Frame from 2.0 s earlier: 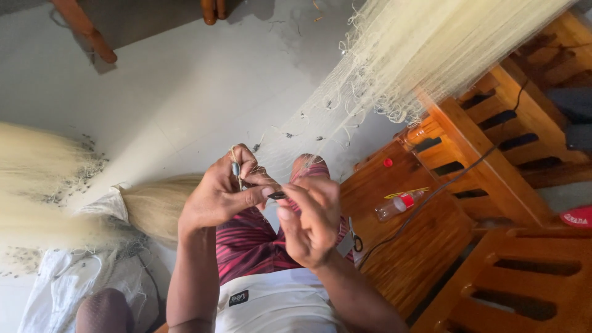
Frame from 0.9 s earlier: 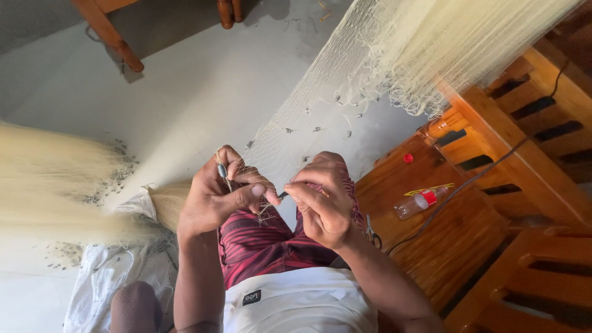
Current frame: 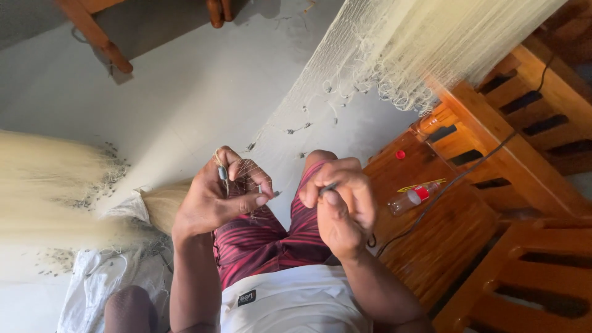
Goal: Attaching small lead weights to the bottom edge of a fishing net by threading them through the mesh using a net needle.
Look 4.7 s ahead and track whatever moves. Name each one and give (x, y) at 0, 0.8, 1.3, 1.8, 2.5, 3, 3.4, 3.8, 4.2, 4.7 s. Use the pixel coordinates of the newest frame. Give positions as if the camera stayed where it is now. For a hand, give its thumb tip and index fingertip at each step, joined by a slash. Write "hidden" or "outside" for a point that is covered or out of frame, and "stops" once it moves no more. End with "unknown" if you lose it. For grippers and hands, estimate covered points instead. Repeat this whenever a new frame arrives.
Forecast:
dark net needle: (327, 189) (306, 171) (293, 188) (298, 188) (292, 206) (302, 204) (314, 193) (329, 204) (318, 177) (331, 181)
cream fishing net with lead weights: (421, 46) (416, 43) (405, 51) (397, 56) (395, 62) (396, 64) (396, 66) (391, 63) (399, 57) (396, 56)
left hand: (269, 198)/(237, 181) (263, 190)/(231, 179) (264, 188)/(230, 181) (260, 191)/(224, 180) (257, 193)/(219, 182) (263, 195)/(224, 182) (264, 197)/(221, 187) (268, 202)/(222, 193) (245, 186)/(210, 187) (245, 190)/(202, 187)
right hand: (330, 194)/(325, 182) (280, 177)/(276, 172) (271, 181)/(265, 178) (267, 191)/(266, 180) (262, 195)/(257, 192) (269, 203)/(265, 199) (282, 198)/(278, 199) (293, 212)/(292, 211) (309, 188)/(305, 166) (327, 189)/(324, 168)

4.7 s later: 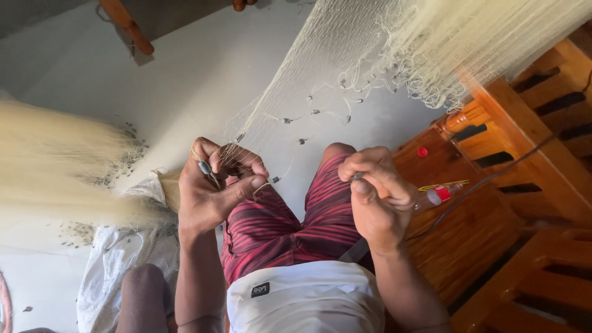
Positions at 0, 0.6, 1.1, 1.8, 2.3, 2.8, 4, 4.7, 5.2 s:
dark net needle: (358, 176) (278, 150) (274, 178) hidden hidden (285, 186) hidden (310, 155) (301, 161)
cream fishing net with lead weights: (442, 44) (440, 48) (442, 46) (454, 35) outside outside (488, 5) (479, 4) (477, 5)
left hand: (267, 179)/(224, 174) (268, 181)/(226, 181) (268, 182)/(223, 178) (280, 188)/(239, 177) (306, 177)/(271, 163) (290, 164)/(257, 160) (281, 156)/(240, 165) (296, 160)/(254, 170) (291, 162)/(251, 172)
right hand: (353, 184)/(351, 162) (299, 143)/(280, 153) (301, 168)/(283, 173) (294, 182)/(275, 176) (316, 177)/(297, 183) (270, 232)/(260, 233) (272, 241)/(262, 240) (311, 160)/(316, 153) (304, 164)/(309, 159)

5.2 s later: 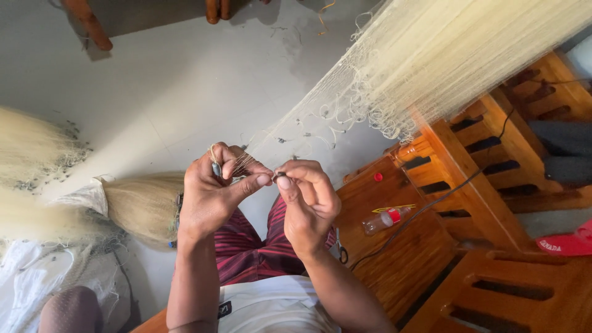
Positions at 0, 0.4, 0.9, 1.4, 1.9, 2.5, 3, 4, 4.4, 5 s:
dark net needle: (280, 175) (286, 176) (293, 177) (299, 178) (295, 188) (302, 200) (297, 212) (287, 215) (307, 205) (307, 191)
cream fishing net with lead weights: (439, 57) (437, 56) (427, 57) (416, 60) (414, 69) (408, 76) (386, 79) (380, 81) (389, 81) (405, 76)
left hand: (270, 175)/(229, 183) (266, 173)/(227, 178) (261, 168)/(218, 173) (265, 170)/(219, 176) (264, 183)/(217, 179) (260, 188)/(217, 183) (256, 196)/(212, 187) (256, 207)/(223, 195) (254, 198)/(214, 188) (253, 184)/(214, 178)
right hand: (283, 178)/(288, 174) (293, 196)/(294, 191) (333, 206)/(334, 190) (275, 176)/(276, 165) (271, 181)/(271, 173) (279, 192)/(275, 187) (273, 205)/(272, 204) (265, 207)/(262, 208) (282, 203)/(282, 200) (282, 185)/(282, 186)

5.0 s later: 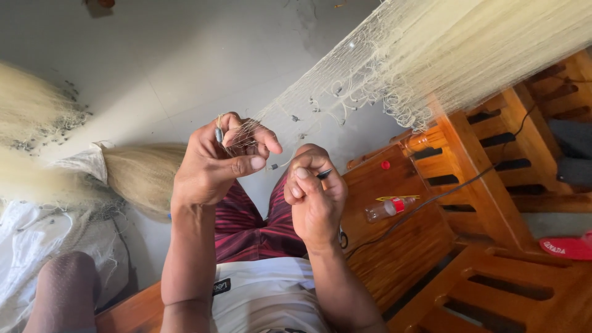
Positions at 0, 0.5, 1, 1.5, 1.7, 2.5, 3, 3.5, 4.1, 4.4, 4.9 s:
dark net needle: (323, 175) (307, 202) (290, 232) (343, 174) (303, 156) (296, 176) (283, 174) (288, 186) (290, 164) (292, 166) (280, 163)
cream fishing net with lead weights: (449, 56) (472, 55) (490, 50) (489, 35) (480, 31) (477, 34) (477, 33) (481, 40) (483, 37) (488, 38) (487, 40)
left hand: (267, 163)/(226, 152) (279, 174)/(237, 170) (287, 156)/(238, 164) (270, 153)/(230, 147) (274, 160)/(234, 148) (274, 163)/(234, 149) (278, 169)/(235, 151) (283, 160)/(237, 150) (278, 159)/(230, 148) (277, 165)/(230, 152) (287, 161)/(239, 153)
right hand: (297, 167)/(297, 167) (281, 192)/(280, 183) (270, 219)/(269, 201) (346, 179)/(344, 157) (319, 173)/(304, 158) (310, 184)/(309, 178) (299, 184)/(300, 172) (294, 212)/(284, 211) (303, 164)/(295, 160) (306, 165)/(297, 160) (284, 175)/(281, 156)

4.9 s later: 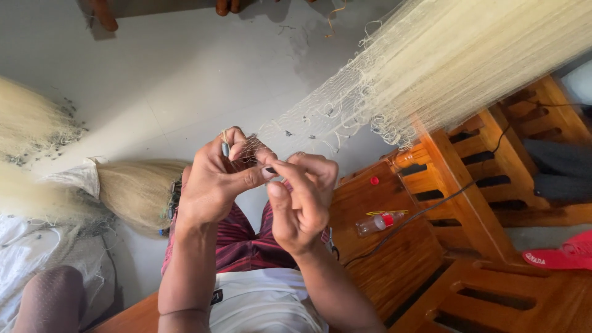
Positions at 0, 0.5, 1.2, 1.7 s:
dark net needle: (272, 170) (347, 195) (368, 182) (308, 167)
right hand: (275, 181)/(273, 163) (351, 203)/(352, 191) (363, 188)/(354, 174) (289, 171)/(286, 165)

